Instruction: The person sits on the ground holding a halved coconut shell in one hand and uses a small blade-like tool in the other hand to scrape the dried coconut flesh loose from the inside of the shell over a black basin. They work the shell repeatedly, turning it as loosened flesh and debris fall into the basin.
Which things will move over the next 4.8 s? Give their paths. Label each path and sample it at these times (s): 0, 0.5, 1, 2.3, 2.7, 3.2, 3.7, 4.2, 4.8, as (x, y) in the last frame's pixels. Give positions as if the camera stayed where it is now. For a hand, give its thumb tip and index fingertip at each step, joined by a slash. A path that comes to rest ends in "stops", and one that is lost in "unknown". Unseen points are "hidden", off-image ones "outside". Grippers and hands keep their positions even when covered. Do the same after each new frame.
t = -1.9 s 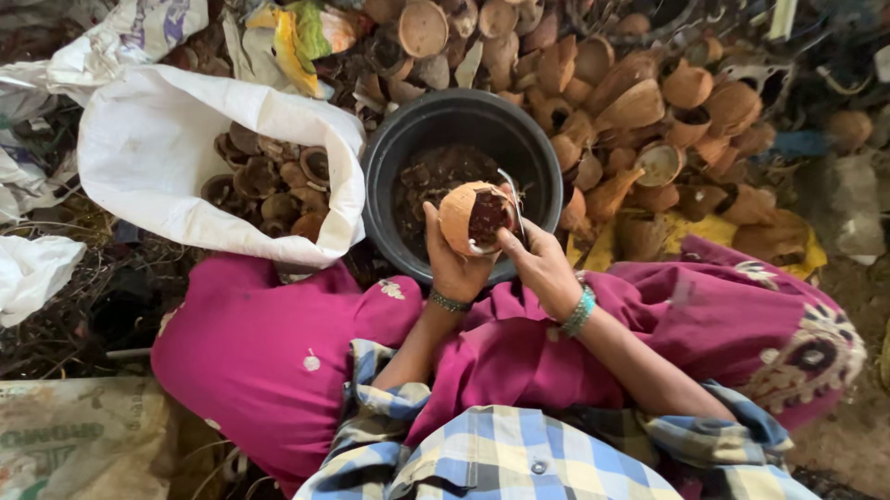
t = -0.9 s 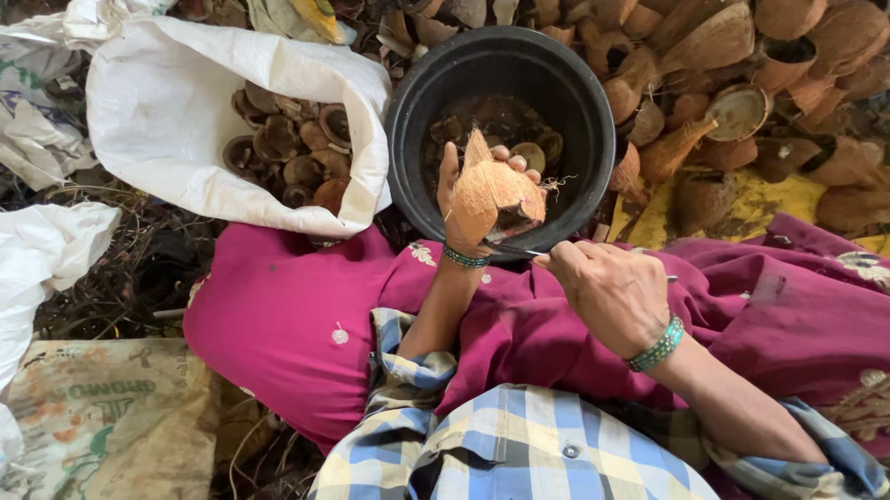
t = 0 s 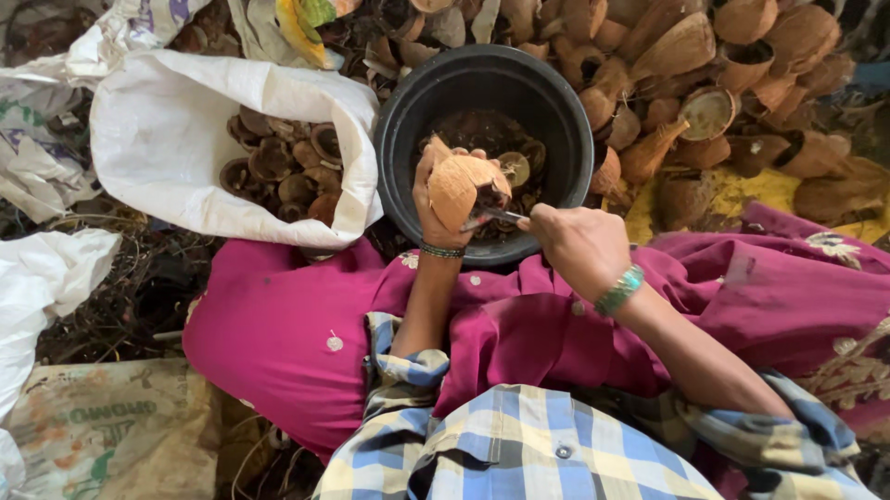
brown coconut shell with jagged opening: (467, 189) (473, 196) (483, 204) (476, 204) (454, 187) (471, 206) (473, 190) (460, 192) (476, 206)
thin metal blade tool: (516, 218) (508, 246) (507, 252) (499, 250) (502, 217) (499, 253) (490, 234) (495, 239) (495, 254)
left hand: (424, 155)/(457, 158) (433, 151)/(472, 161) (456, 160)/(485, 168) (444, 161)/(475, 168) (411, 152)/(446, 151) (435, 161)/(471, 173) (444, 152)/(465, 157) (423, 151)/(459, 160) (452, 159)/(482, 172)
right hand: (523, 225)/(547, 232) (517, 249)/(542, 254) (529, 253)/(533, 256) (511, 256)/(521, 259) (513, 222)/(537, 229) (505, 254)/(523, 259) (501, 236)/(511, 238) (506, 240)/(531, 249) (518, 255)/(520, 258)

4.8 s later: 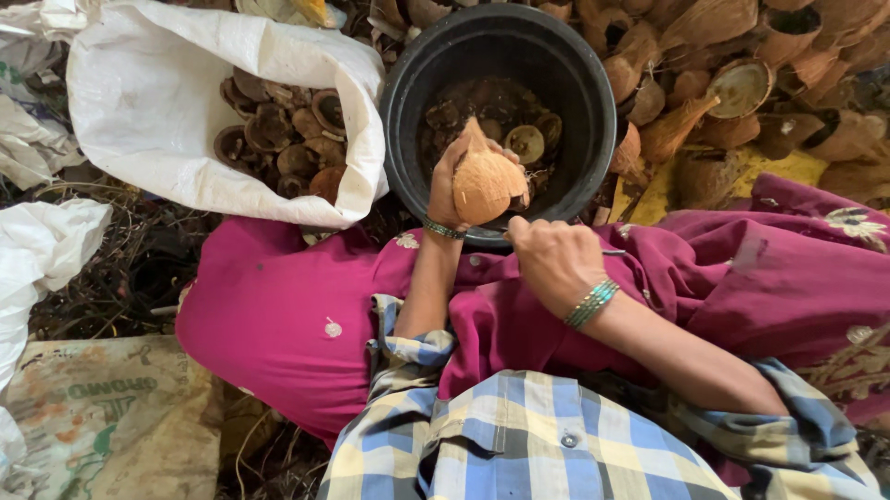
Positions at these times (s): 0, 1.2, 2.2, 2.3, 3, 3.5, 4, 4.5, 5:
brown coconut shell with jagged opening: (487, 183) (479, 168) (471, 166) (473, 166) (486, 179) (475, 170) (467, 168) (489, 187) (478, 164)
thin metal blade tool: (505, 235) (503, 221) (504, 208) (501, 213) (509, 227) (493, 217) (496, 213) (500, 235) (488, 210)
left hand: (463, 131)/(494, 147) (447, 120)/(487, 136) (433, 121)/(467, 128) (436, 120)/(471, 129) (460, 128)/(491, 146) (438, 128)/(469, 137) (431, 123)/(469, 130) (465, 134)/(496, 150) (437, 119)/(462, 125)
right hand: (528, 236)/(531, 239) (519, 224)/(533, 230) (526, 212)/(530, 217) (523, 217)/(530, 223) (526, 227)/(528, 230) (510, 222)/(516, 225) (519, 217)/(523, 221) (521, 236)/(524, 239) (506, 207)/(513, 210)

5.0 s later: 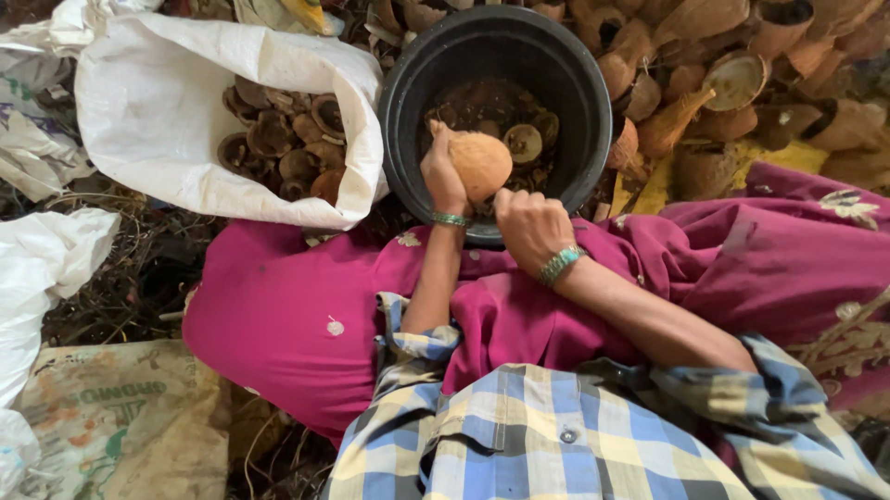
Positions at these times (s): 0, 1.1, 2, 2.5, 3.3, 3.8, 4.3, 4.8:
brown coconut shell with jagged opening: (477, 164) (470, 169) (480, 167) (479, 169) (480, 169) (483, 172) (488, 182) (460, 160)
thin metal blade tool: (488, 210) (505, 207) (514, 212) (509, 215) (509, 216) (508, 219) (510, 221) (503, 189)
left hand: (436, 121)/(460, 127) (437, 128)/(469, 129) (452, 121)/(485, 134) (448, 120)/(487, 135) (454, 121)/(490, 138) (455, 122)/(491, 140) (469, 133)/(493, 147) (424, 123)/(464, 128)
right hand: (506, 206)/(513, 208) (516, 214)/(555, 227) (534, 222)/(543, 224) (523, 222)/(548, 228) (535, 224)/(539, 222) (534, 227)/(539, 228) (522, 225)/(535, 231) (519, 199)/(534, 206)

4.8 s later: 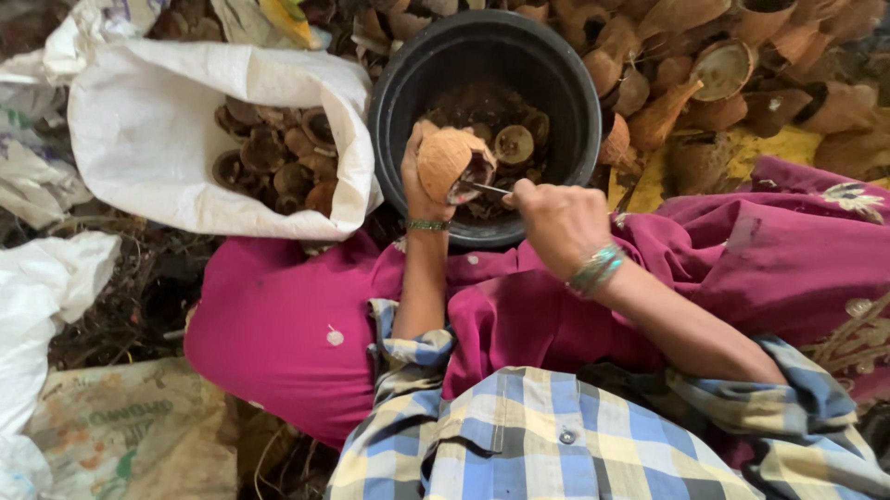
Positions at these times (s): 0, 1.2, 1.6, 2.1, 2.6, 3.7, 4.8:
brown coconut shell with jagged opening: (453, 164) (450, 161) (458, 171) (457, 163) (451, 143) (469, 147) (506, 130)
thin metal blade tool: (496, 190) (498, 188) (501, 218) (509, 180) (543, 167) outside outside
left hand: (415, 130)/(455, 132) (402, 120)/(426, 129) (418, 126)/(454, 134) (410, 132)/(445, 129) (421, 114)/(434, 105) (409, 118)/(443, 106) (451, 110)/(487, 92)
right hand: (513, 200)/(528, 206) (516, 200)/(525, 205) (517, 222)/(537, 229) (521, 193)/(540, 202) (558, 176)/(576, 185) outside outside

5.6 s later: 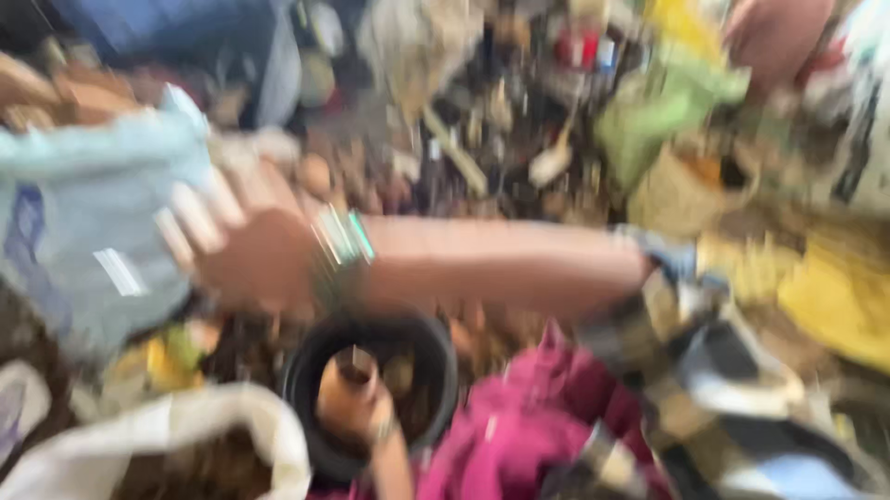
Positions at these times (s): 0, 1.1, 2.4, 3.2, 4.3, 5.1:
brown coconut shell with jagged opening: (349, 386) (374, 406) (371, 410) (375, 412) (380, 401) (405, 392)
thin metal blade tool: (122, 272) hidden (436, 404) (439, 403) (437, 373) (453, 355)
left hand: (316, 382)/(339, 355) (341, 409)/(357, 385) (336, 413)/(354, 392) (341, 413)/(359, 394) (345, 406)/(366, 385) (361, 395)/(389, 370)
right hand: (215, 268)/(196, 226) (486, 369)/(488, 368) (460, 387)/(467, 381) (462, 387)/(470, 380) (462, 358)/(466, 358) (482, 343)/(475, 335)

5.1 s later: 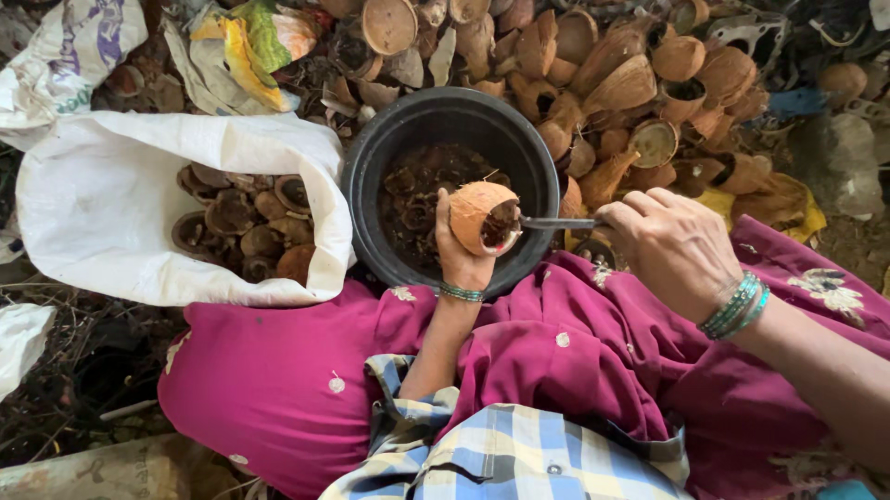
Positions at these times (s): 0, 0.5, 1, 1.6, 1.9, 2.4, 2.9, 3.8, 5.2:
brown coconut shell with jagged opening: (484, 218) (492, 226) (484, 240) (495, 228) (491, 218) (491, 223) (495, 231) (508, 234) (516, 210)
thin metal blade tool: (563, 222) (559, 257) (534, 277) (550, 221) (543, 222) (558, 246) (545, 268) (541, 274) (548, 253)
left hand: (438, 195)/(479, 186) (450, 192)/(491, 189) (454, 200)/(490, 201) (455, 200)/(505, 190) (440, 194)/(478, 183) (444, 185)/(500, 181) (465, 189)/(490, 189) (483, 194)/(510, 195) (484, 174)/(503, 170)
right hand: (609, 231)/(608, 215) (591, 264)/(613, 262) (576, 289)/(555, 265) (589, 232)/(596, 236) (599, 240)/(572, 218) (604, 258)/(587, 240) (592, 272)/(575, 255) (560, 285)/(592, 279) (572, 254)/(596, 263)

